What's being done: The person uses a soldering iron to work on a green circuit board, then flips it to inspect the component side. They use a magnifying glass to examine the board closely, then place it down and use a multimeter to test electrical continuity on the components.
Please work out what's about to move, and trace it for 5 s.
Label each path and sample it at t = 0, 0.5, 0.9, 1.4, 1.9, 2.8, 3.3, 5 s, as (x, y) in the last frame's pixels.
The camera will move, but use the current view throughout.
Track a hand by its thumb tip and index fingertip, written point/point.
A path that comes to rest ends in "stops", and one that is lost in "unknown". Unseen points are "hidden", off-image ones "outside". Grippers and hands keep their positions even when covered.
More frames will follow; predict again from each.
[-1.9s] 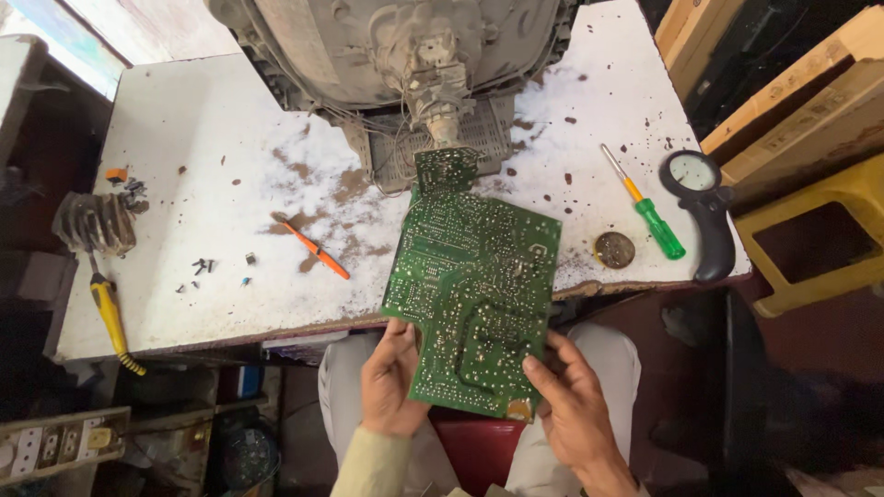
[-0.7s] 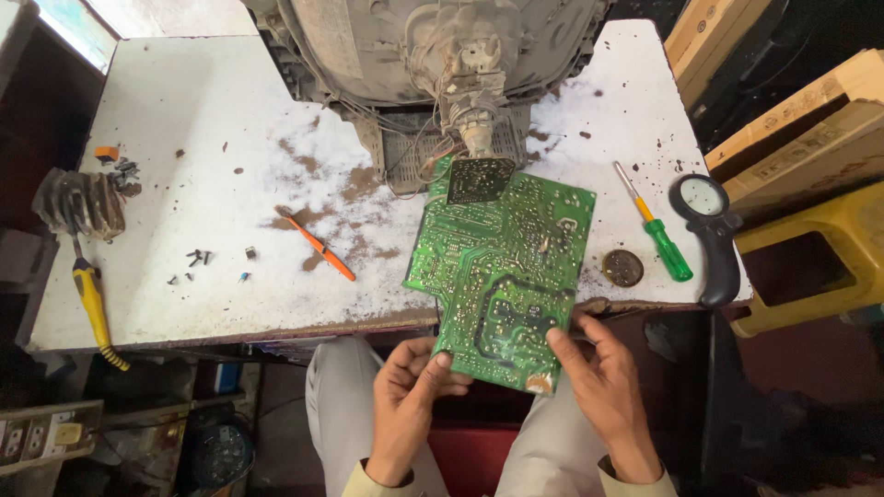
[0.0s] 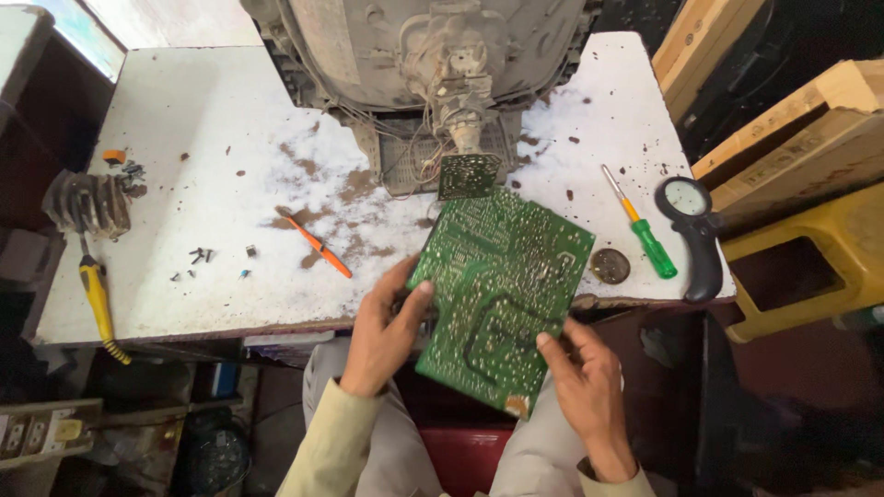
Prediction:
large circuit board: (500, 300) (523, 368) (491, 298) (502, 288) (508, 295) (448, 270) stops
left hand: (430, 288)/(424, 256) (593, 468)/(617, 436) (557, 393)/(563, 364) (580, 383)/(588, 347) (465, 378)/(424, 326) (522, 404)/(499, 370) (608, 417)/(637, 366) (670, 489)/(695, 445)
right hand: (543, 342)/(546, 316) (524, 383)/(497, 365) (623, 351)/(588, 338) (611, 374)/(606, 351) (567, 336)/(574, 302) (589, 334)/(584, 311) outside/(713, 408) unknown

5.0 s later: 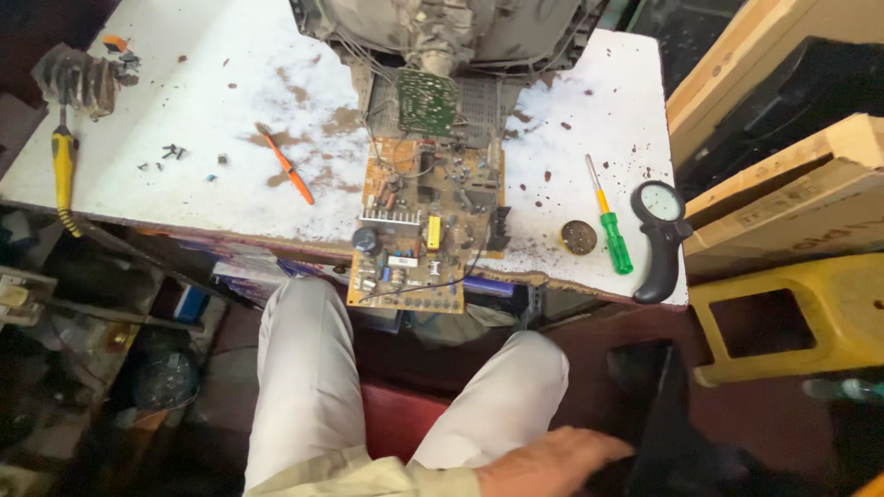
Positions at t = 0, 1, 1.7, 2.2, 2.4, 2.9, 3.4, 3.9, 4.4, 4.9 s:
yellow analog multimeter: hidden (592, 305) (574, 224) stops
red test probe with lead: hidden (520, 387) (522, 376) (627, 443) (622, 434) outside (457, 437) outside (511, 329) (521, 336)
black test probe with lead: hidden (462, 421) (510, 411) (482, 402) hidden hidden hidden (237, 287) (367, 321) (427, 311)
left hand: (590, 485)/(625, 448) outside/(598, 474) (537, 416)/(545, 410) (595, 392)/(603, 391) (588, 379)/(599, 379) (542, 439)/(522, 386) (385, 354)/(394, 313) (227, 256)/(293, 244) (399, 304)/(389, 290) (438, 315)/(428, 285)

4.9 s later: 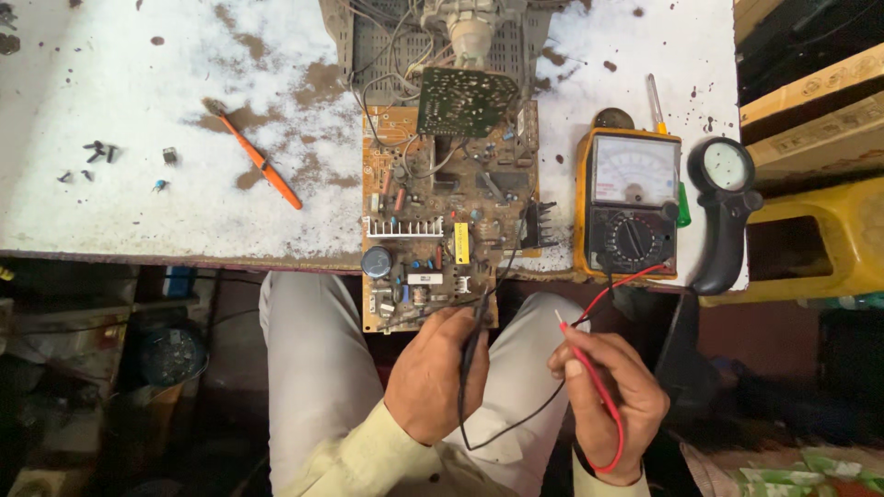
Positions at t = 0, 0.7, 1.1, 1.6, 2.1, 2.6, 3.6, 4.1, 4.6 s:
red test probe with lead: (583, 359) (590, 328) (536, 269) (514, 252) (512, 252) (513, 252) (518, 248) (510, 251) (511, 250)
black test probe with lead: (472, 338) (476, 322) (479, 317) (468, 314) (467, 313) (469, 314) (473, 306) stops
left hand: (484, 339)/(472, 310) (486, 320)/(485, 313) (488, 330)/(486, 306) (481, 332)/(481, 308) (479, 329)/(480, 308) (476, 332)/(478, 307) (479, 332)/(480, 309) (481, 328)/(479, 305) (486, 329)/(485, 312)
right hand: (571, 358)/(573, 329) (570, 330)/(577, 304) (529, 271)/(519, 251) (502, 253)/(501, 242) (491, 254)/(492, 243) stops

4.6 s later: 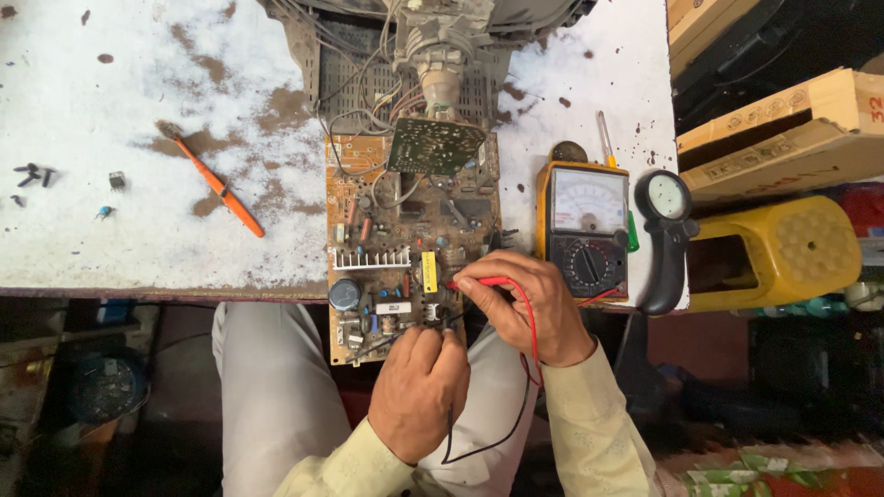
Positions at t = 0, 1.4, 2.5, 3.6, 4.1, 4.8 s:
red test probe with lead: (482, 282) (496, 284) (516, 331) (482, 329) (482, 328) (635, 266)
black test probe with lead: (449, 335) (442, 345) (464, 269) (459, 267) (463, 268) (428, 333)
left hand: (459, 357)/(457, 341) (453, 356)/(452, 343) (457, 284)/(467, 245) (442, 279)/(459, 251) (450, 283)/(460, 252) (429, 345)/(455, 322)
right hand: (462, 285)/(466, 273) (489, 284)/(482, 274) (512, 328)/(501, 318) (474, 321)/(469, 310) (475, 321)/(471, 309) (590, 258)/(608, 272)

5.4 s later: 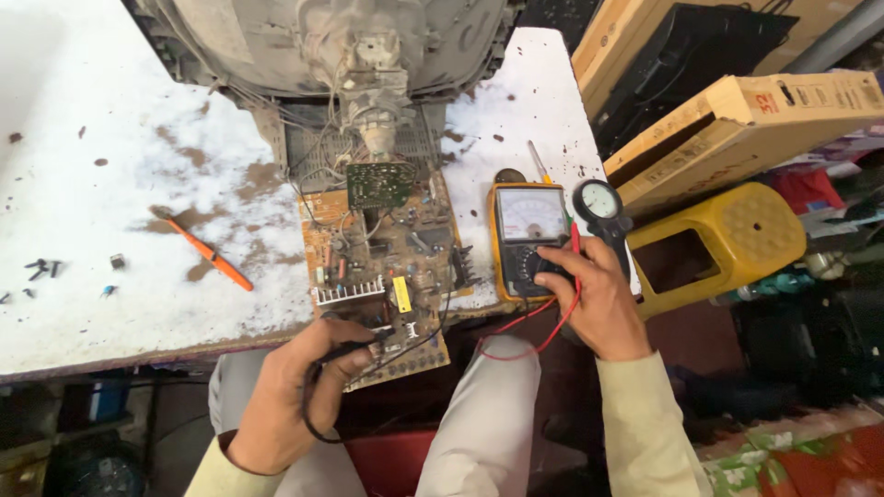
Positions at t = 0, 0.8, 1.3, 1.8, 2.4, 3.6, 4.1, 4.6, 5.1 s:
red test probe with lead: (576, 257) (634, 306) (498, 346) (462, 334) (465, 342) (469, 334) (519, 313) (498, 316) (465, 307)
black test probe with lead: (345, 349) (367, 316) (430, 276) (422, 279) (426, 279) (424, 277) (418, 372) (434, 358) (438, 359)
left hand: (361, 357)/(363, 338) (383, 324)/(389, 306) (422, 305)/(439, 269) (415, 303)/(428, 276) (422, 305)/(430, 277) (405, 302)/(433, 276) (433, 390)/(438, 360) (441, 381)/(444, 347) (442, 380)/(446, 348)
right hand: (538, 278)/(549, 253) (620, 309)/(629, 291) (487, 345)/(486, 334) (450, 331)/(449, 321) (445, 333)/(446, 322) (460, 329)/(453, 322) (512, 308)/(508, 299) (489, 312)/(484, 303) (450, 304)/(453, 298)

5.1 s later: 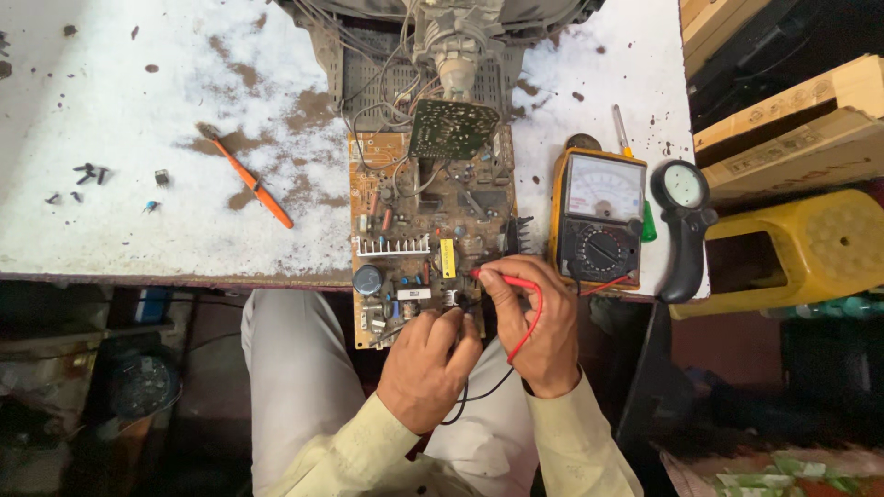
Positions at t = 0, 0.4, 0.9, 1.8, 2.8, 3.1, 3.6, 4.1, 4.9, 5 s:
red test probe with lead: (503, 279) (500, 278) (503, 279) (502, 278) (502, 278) (503, 278) (500, 278) (503, 278) (588, 282) (590, 289)
black test probe with lead: (463, 329) (464, 326) (461, 322) (461, 323) (462, 323) (462, 323) (460, 322) (461, 323) (420, 367) (401, 371)
left hand: (463, 351)/(473, 318) (463, 349)/(473, 318) (462, 358)/(470, 319) (462, 358)/(471, 316) (463, 354)/(470, 317) (462, 355)/(470, 317) (462, 355)/(470, 315) (461, 357)/(471, 317) (439, 389)/(442, 357) (428, 382)/(423, 359)
right hand: (486, 272)/(490, 266) (485, 271)/(488, 267) (486, 273)/(489, 272) (486, 271)/(489, 270) (488, 270)/(489, 272) (488, 270)/(488, 273) (489, 269)/(488, 273) (489, 269)/(490, 273) (588, 280)/(580, 268) (590, 284)/(582, 273)

